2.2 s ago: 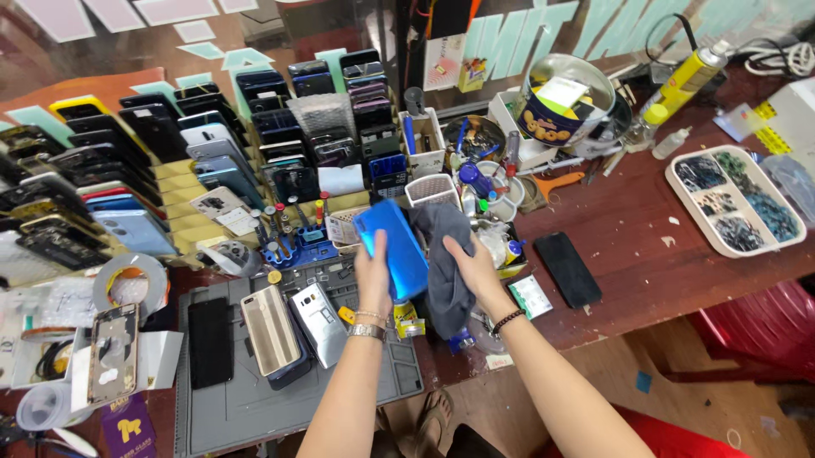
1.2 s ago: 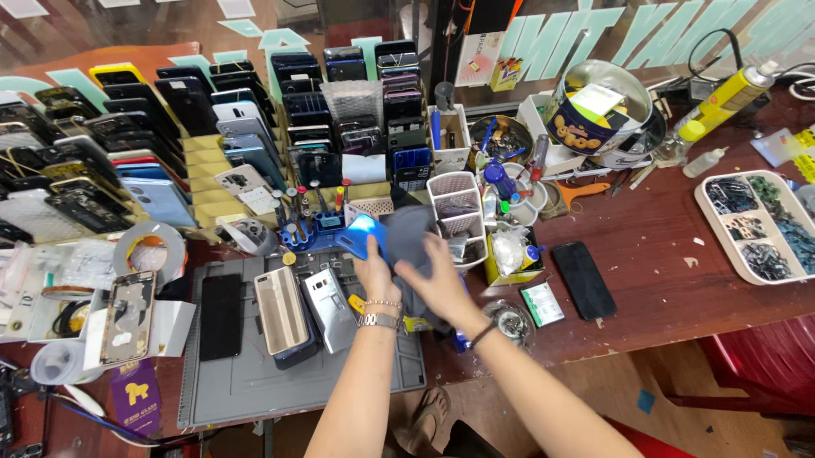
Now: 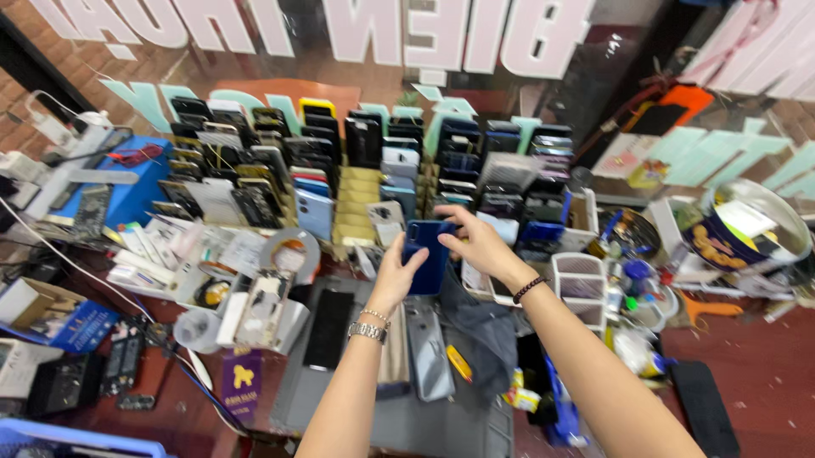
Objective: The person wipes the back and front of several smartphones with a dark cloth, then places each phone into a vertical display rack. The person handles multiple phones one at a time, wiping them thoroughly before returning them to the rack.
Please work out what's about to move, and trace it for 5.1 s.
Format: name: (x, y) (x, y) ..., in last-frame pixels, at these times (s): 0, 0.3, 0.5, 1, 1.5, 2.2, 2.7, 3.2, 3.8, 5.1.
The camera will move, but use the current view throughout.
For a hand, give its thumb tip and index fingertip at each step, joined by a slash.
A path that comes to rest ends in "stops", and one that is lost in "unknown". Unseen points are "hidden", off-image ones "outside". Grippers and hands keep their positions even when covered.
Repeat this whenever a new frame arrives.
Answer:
glossy blue phone: (428, 257) (385, 175) (372, 156) (385, 177) (368, 157) stops
dark gray cloth: (481, 337) (481, 337) (481, 337) (481, 337) (481, 337) (481, 337) (481, 337) (484, 336) (486, 296) (442, 284)
silver phone: (429, 352) (429, 352) (429, 352) (429, 352) (429, 352) (438, 366) (448, 334) (438, 329) (451, 339) (434, 312)
left hand: (427, 252)/(422, 238) (368, 194)/(354, 176) (360, 185)/(351, 166) (382, 222)/(390, 214) (396, 232)/(398, 228) (414, 323)/(415, 323) (456, 327)/(453, 317) (445, 323)/(446, 315) (460, 332)/(458, 322) (439, 297)/(437, 275)
right hand: (444, 240)/(440, 214) (402, 165)/(406, 156) (386, 151)/(392, 141) (394, 169)/(396, 161) (401, 179)/(409, 173) (438, 341)/(451, 334) (465, 311)/(464, 314) (490, 337)/(494, 319) (482, 299)/(502, 269) (447, 283)/(456, 259)

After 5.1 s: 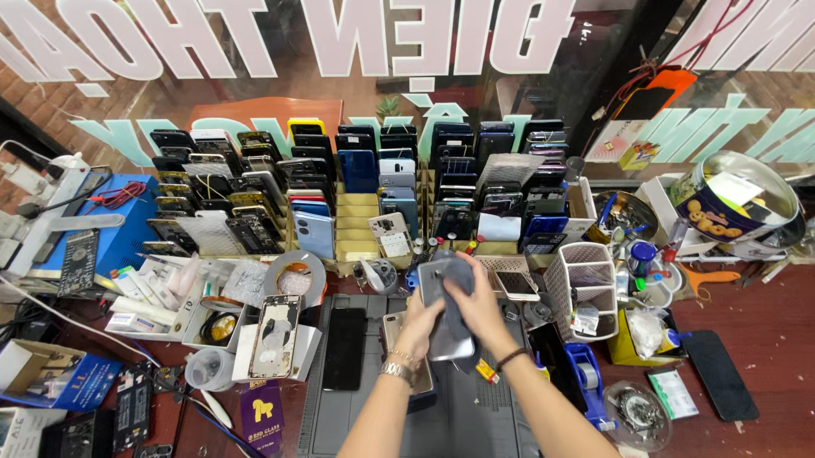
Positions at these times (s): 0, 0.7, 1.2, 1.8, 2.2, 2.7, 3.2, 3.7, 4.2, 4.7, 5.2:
dark gray cloth: (448, 286) (490, 288) (465, 286) (506, 354) (497, 355) (497, 355) (497, 355) (497, 355) (497, 355) (500, 362) (494, 335)
silver phone: (444, 316) (442, 285) (445, 299) (429, 302) (421, 288) (374, 174) (363, 186) (363, 191) (356, 181) stops
left hand: (446, 299)/(440, 277) (452, 295)/(446, 278) (453, 324)/(455, 289) (433, 288)/(432, 276) (426, 279)/(422, 258) (335, 217)/(332, 209) (349, 202)/(348, 181) (356, 208)/(353, 186) (387, 278)/(390, 274) (431, 349)/(383, 311) (405, 328)/(389, 315)
right hand: (452, 285)/(458, 259) (487, 274)/(492, 241) (468, 268)/(467, 244) (490, 344)/(490, 304) (443, 248)/(433, 235) (401, 163)/(399, 158) (371, 174)/(369, 169) (373, 182)/(371, 171) (407, 230)/(406, 227) (481, 366)/(477, 312) (496, 321)/(490, 294)

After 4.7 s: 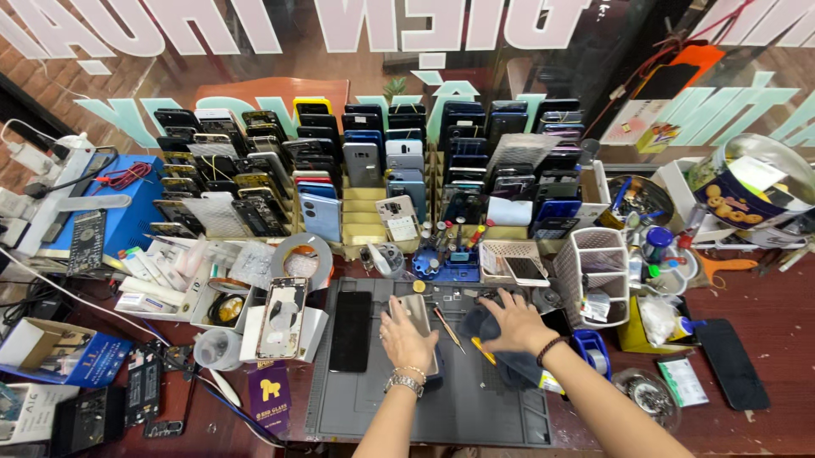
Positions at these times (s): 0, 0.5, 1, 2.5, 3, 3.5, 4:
dark gray cloth: (507, 347) (501, 320) (445, 291) (466, 265) (470, 313) (499, 323) (499, 323)
gold phone: (416, 333) (406, 323) (442, 334) (452, 291) (381, 283) (395, 260) (363, 174)
left hand: (437, 334)/(389, 295) (411, 313)/(395, 300) (414, 280)/(443, 276) (426, 249)/(441, 240) (361, 264)/(361, 256) (395, 251)/(397, 241) (353, 188)/(345, 164)
right hand: (487, 352)/(483, 298) (503, 307)/(498, 280) (436, 307)/(436, 274) (462, 255)/(466, 237) (469, 313)/(469, 277) (413, 238)/(407, 213) (374, 166)/(374, 158)

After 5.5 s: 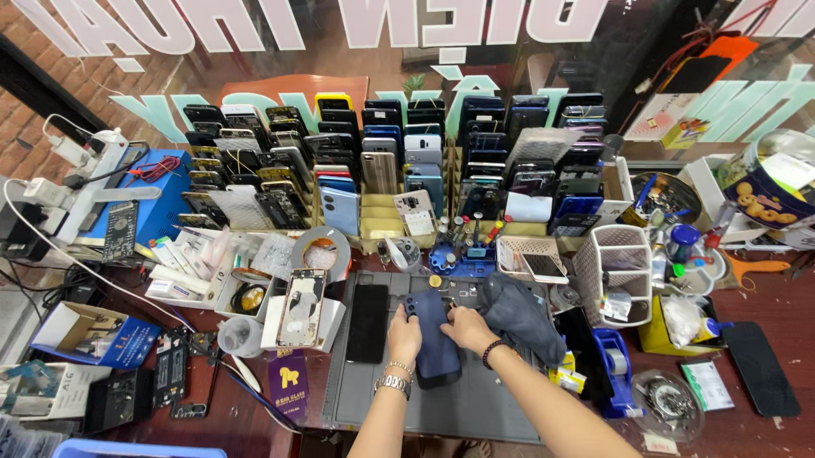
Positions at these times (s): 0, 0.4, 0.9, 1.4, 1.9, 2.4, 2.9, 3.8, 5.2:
dark gray cloth: (522, 321) (522, 321) (506, 301) (462, 286) (492, 274) (509, 265) (483, 272) (495, 297) (499, 322)
matte navy phone: (432, 333) (437, 328) (453, 317) (446, 263) (483, 306) (493, 271) (461, 264) (437, 283) (376, 169)
pink-purple gradient phone: hidden (414, 332) (430, 332) stops
left hand: (413, 313)/(400, 300) (402, 310)/(392, 300) (438, 295)/(452, 294) (427, 255)/(466, 260) (495, 283)/(497, 272) (501, 285)/(504, 264) (459, 254)/(471, 254) (404, 269)/(431, 256) (363, 176)/(361, 152)
right hand: (439, 327)/(448, 321) (445, 317)/(448, 310) (498, 318)/(502, 282) (463, 301)/(460, 267) (488, 245)/(499, 227) (509, 233)/(517, 224) (485, 266)/(493, 240) (486, 279)/(494, 266) (392, 167)/(396, 156)

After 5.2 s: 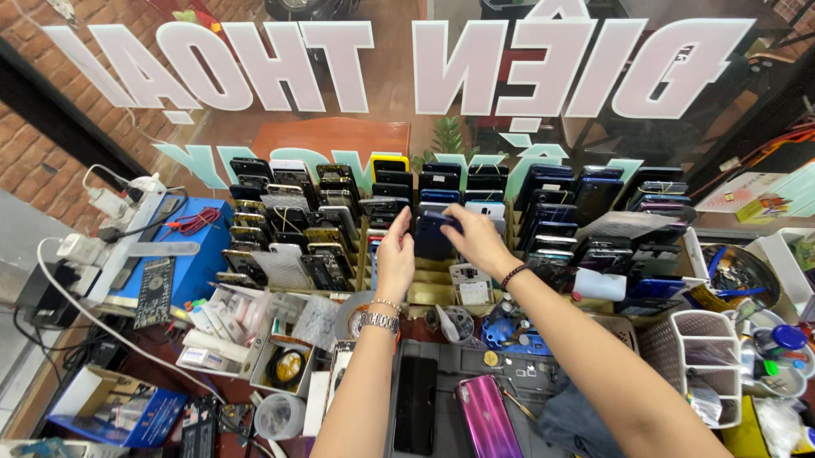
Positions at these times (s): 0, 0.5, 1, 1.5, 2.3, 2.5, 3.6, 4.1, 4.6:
left hand: (408, 233)/(407, 207) (422, 242)/(426, 232) (456, 276)/(455, 268) (462, 271)/(463, 263) (444, 289)/(442, 269) (426, 293)/(426, 283) (436, 306)/(438, 311) (438, 308)/(441, 311) (454, 287)/(456, 278)
right hand: (442, 227)/(446, 215) (440, 247)/(438, 238) (472, 269)/(471, 264) (484, 269)/(483, 265) (480, 274)/(474, 263) (460, 292)/(461, 292) (478, 321)/(475, 322) (474, 308)/(474, 310) (483, 275)/(483, 266)

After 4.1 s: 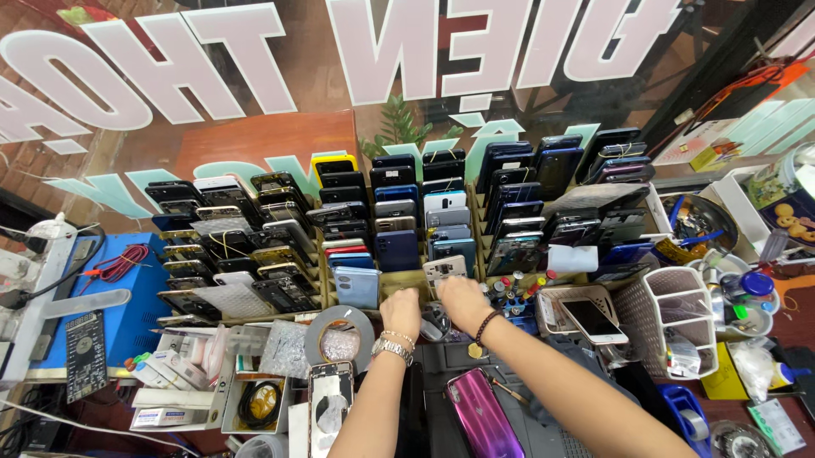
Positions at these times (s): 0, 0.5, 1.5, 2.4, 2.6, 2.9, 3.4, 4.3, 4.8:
dark gray cloth: (567, 394) (567, 394) (567, 394) (567, 394) (578, 395) (551, 374) (530, 408) (544, 378) (541, 390)
pink-purple gradient phone: (484, 415) (484, 415) (484, 415) (472, 382) (490, 381) (476, 378) (460, 337) (474, 338) (445, 336)
left hand: (411, 299)/(414, 301) (423, 277)/(424, 266) (426, 329)/(430, 331) (453, 357)/(456, 346) (467, 355)/(481, 336) (442, 331)/(473, 335) (431, 308)/(463, 300) (453, 300)/(446, 290) (416, 305)/(410, 295)
right hand: (447, 292)/(447, 295) (451, 260)/(449, 251) (447, 329)/(453, 341) (473, 354)/(466, 348) (509, 335)/(509, 321) (541, 367)/(530, 339) (504, 399)/(493, 368) (496, 341)/(488, 315) (515, 346)/(522, 311)

